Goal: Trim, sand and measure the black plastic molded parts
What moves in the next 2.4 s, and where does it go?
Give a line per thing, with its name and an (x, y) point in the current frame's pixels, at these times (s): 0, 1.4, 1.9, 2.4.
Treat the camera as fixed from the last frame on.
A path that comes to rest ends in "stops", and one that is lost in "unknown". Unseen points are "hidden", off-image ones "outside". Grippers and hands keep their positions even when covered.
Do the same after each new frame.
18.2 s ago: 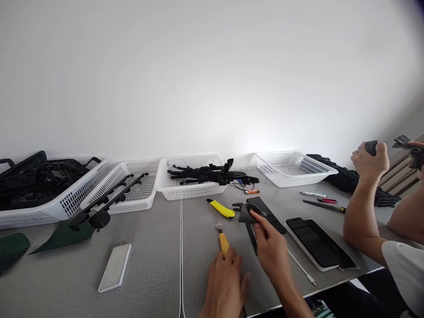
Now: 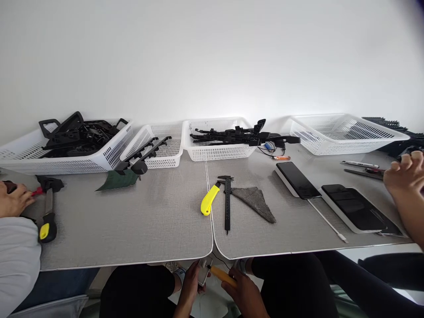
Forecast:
orange-yellow rotary sanding tool: (223, 276) (224, 277) (224, 278) (234, 266)

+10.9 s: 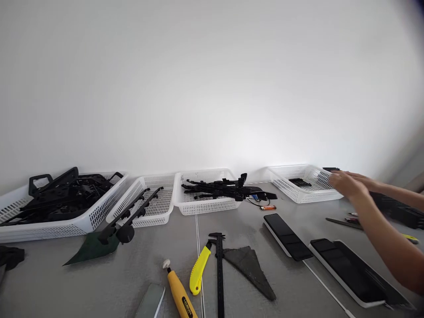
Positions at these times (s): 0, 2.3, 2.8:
flat white rectangular block: (150, 303) hidden (166, 303)
long black plastic molded part: hidden (259, 198) (234, 280)

